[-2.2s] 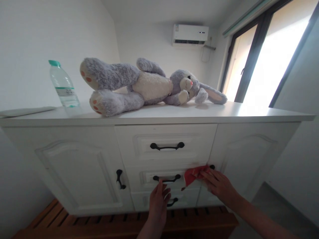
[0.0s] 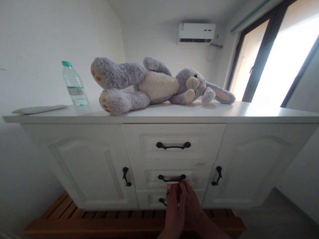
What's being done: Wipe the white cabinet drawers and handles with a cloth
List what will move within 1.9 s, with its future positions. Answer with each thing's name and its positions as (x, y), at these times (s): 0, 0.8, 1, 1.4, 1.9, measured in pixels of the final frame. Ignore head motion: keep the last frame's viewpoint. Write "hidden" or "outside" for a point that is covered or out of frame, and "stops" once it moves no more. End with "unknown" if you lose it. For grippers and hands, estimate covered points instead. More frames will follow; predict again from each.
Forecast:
red and pale pink cloth: (173, 189) (169, 185) (167, 183) (170, 177) (171, 177)

